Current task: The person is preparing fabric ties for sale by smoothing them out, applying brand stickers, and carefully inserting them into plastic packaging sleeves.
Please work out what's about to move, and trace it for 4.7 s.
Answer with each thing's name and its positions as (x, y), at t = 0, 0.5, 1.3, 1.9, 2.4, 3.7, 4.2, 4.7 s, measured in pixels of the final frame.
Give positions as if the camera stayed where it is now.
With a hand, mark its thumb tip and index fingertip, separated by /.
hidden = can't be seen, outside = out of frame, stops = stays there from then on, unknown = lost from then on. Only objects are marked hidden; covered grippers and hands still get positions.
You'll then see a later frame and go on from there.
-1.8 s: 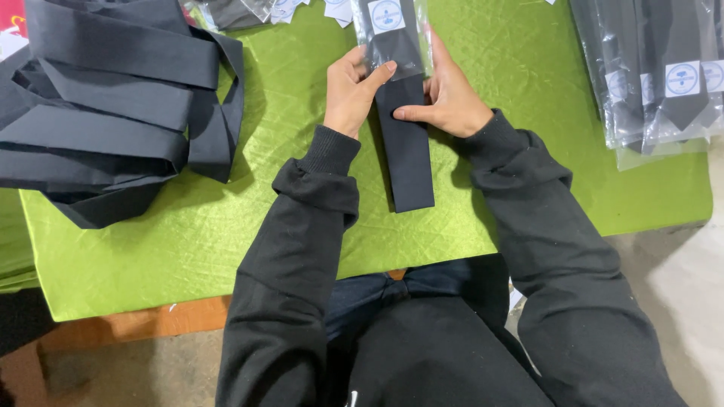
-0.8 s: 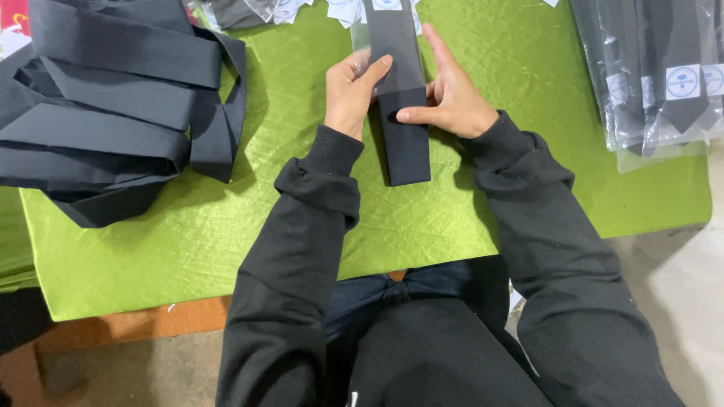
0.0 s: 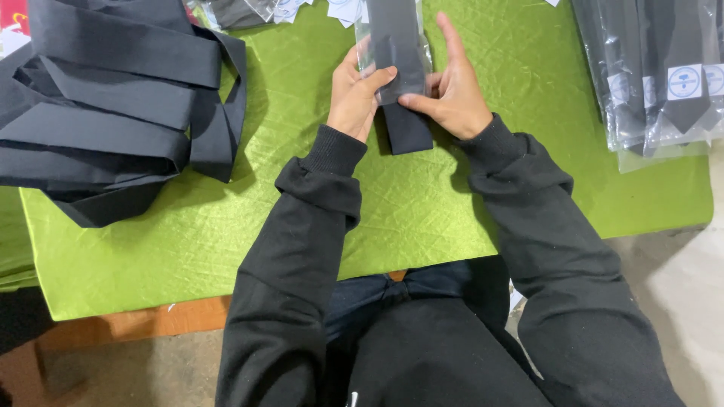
folded dark tie with logo sticker: (397, 54) (397, 48) (393, 41) (393, 41) (368, 44) (394, 68) (406, 67) (394, 69)
clear plastic sleeve: (394, 43) (393, 43) (389, 43) (389, 44) (368, 40) (395, 63) (406, 64) (394, 64)
left hand: (396, 70)/(379, 33) (396, 70)/(369, 31) (394, 68)/(370, 31) (396, 89)/(373, 28) (291, 66)/(244, 24) (353, 85)/(336, 46) (347, 95)/(339, 48) (354, 87)/(342, 48)
right hand: (400, 96)/(441, 14) (402, 115)/(430, 20) (398, 117)/(413, 26) (407, 129)/(402, 61) (451, 44)/(463, 24) (413, 76)/(422, 27) (341, 103)/(325, 69) (434, 70)/(455, 23)

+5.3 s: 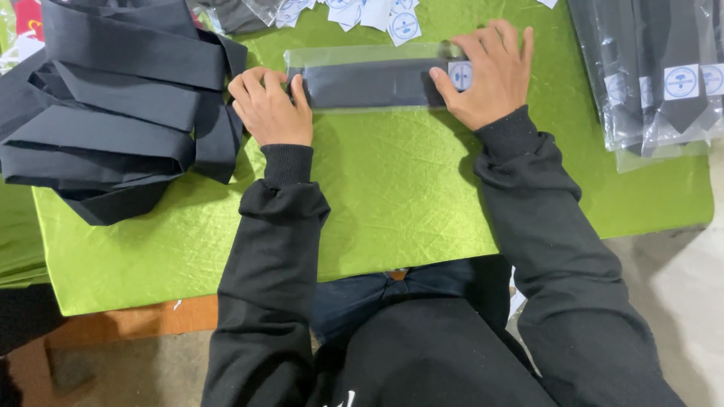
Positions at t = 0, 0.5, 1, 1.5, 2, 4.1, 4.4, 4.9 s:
folded dark tie with logo sticker: (390, 84) (406, 141) (377, 158) (393, 165) (404, 174) (707, 40) (704, 39) (700, 36)
clear plastic sleeve: (390, 79) (408, 137) (382, 158) (398, 165) (407, 174) (707, 40) (704, 39) (700, 38)
stack of packaged ties: (649, 68) (649, 68) (649, 68) (649, 68) (649, 68) (649, 68) (649, 68) (608, 65)
left hand: (294, 75)/(283, 84) (345, 67)/(348, 48) (348, 65)/(346, 44) (368, 73)/(362, 47) (371, 73)/(375, 68) (365, 74)/(349, 42) (369, 77)/(366, 55) (372, 80)/(373, 64)
right hand: (434, 71)/(456, 50) (391, 94)/(392, 86) (390, 94)/(394, 109) (395, 58)/(395, 72) (384, 63)/(394, 78) (656, 39)/(661, 12) (642, 42)/outside (634, 44)/(652, 9)

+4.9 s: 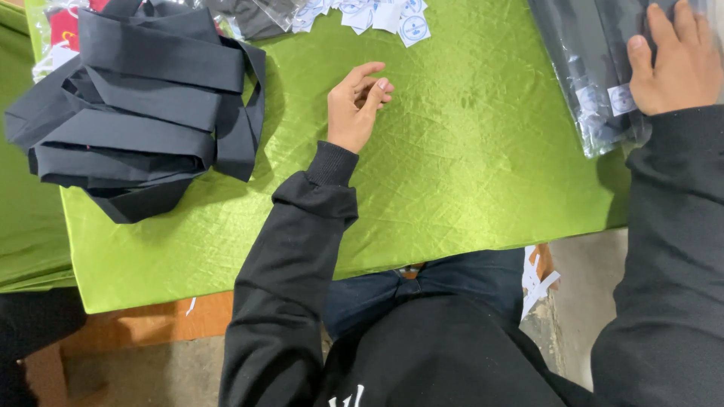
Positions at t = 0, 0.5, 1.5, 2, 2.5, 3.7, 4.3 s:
stack of packaged ties: (611, 59) (624, 52) (622, 50) (613, 49) (613, 47) (627, 60) (620, 55)
right hand: (634, 42)/(650, 9) (535, 73)/(554, 37) (602, 61)/(637, 22) (576, 74)/(606, 38) (553, 83)/(569, 59) outside outside

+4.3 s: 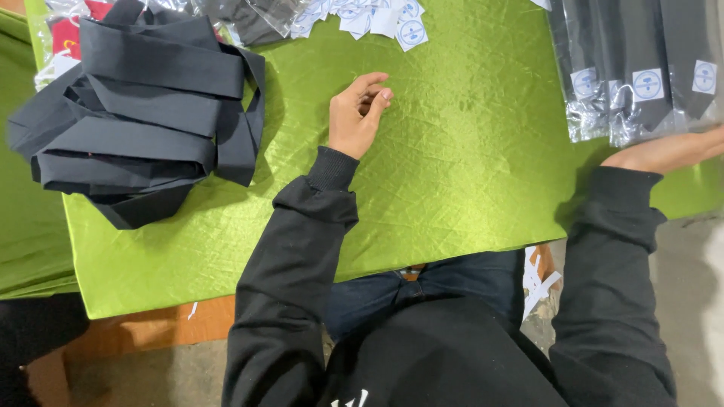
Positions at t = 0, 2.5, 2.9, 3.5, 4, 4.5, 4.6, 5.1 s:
long dark grey tie: (164, 59) (164, 59) (164, 59) (164, 59) (164, 59) (164, 59) (161, 69) (97, 60)
left hand: (388, 92)/(387, 78) (389, 96)/(390, 84) (394, 95)/(393, 84) (389, 96)/(390, 83) (342, 80)/(345, 69) (198, 74)/(136, 88) (181, 80)/(129, 93) (89, 40)/(108, 67)

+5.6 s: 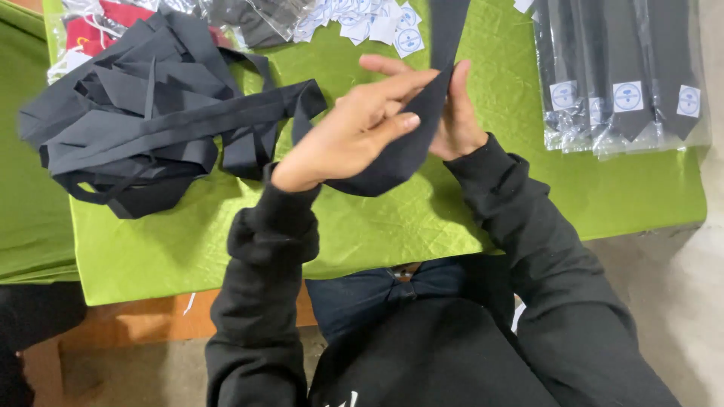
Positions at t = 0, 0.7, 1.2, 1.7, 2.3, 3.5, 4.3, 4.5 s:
long dark grey tie: (339, 175) (271, 99) (285, 97) stops
left hand: (422, 117)/(449, 74) (79, 136)/(111, 110) (450, 134)/(441, 102) (388, 62)/(405, 41) (375, 63)/(393, 40) (394, 68)/(416, 55) (398, 70)/(401, 53) (379, 67)/(378, 51)
right hand: (465, 69)/(362, 65) (457, 43)/(453, 44) (468, 41)/(475, 55) (448, 54)/(455, 36) (466, 44)/(444, 45) (427, 68)/(424, 60) (459, 42)/(447, 54) (444, 42)/(435, 75)

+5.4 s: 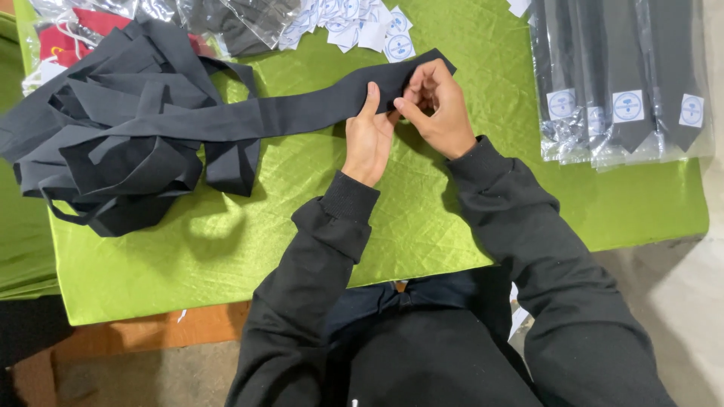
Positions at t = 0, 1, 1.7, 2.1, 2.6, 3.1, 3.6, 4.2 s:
long dark grey tie: (275, 115) (288, 125) (300, 129) (306, 134) (304, 132) (306, 132) (313, 130) (327, 125)
left hand: (372, 84)/(392, 81) (388, 93)/(385, 69) (422, 112)/(427, 110) (425, 113)/(431, 118) (389, 92)/(394, 72) (383, 93)/(385, 85) (393, 95)/(386, 84) (391, 92)/(400, 87)
right hand: (394, 101)/(407, 86) (433, 69)/(429, 63) (427, 73)/(427, 72) (433, 72)/(432, 70) (417, 84)/(420, 72) (421, 80)/(424, 72) (445, 64)/(429, 66) (438, 66)/(428, 68)

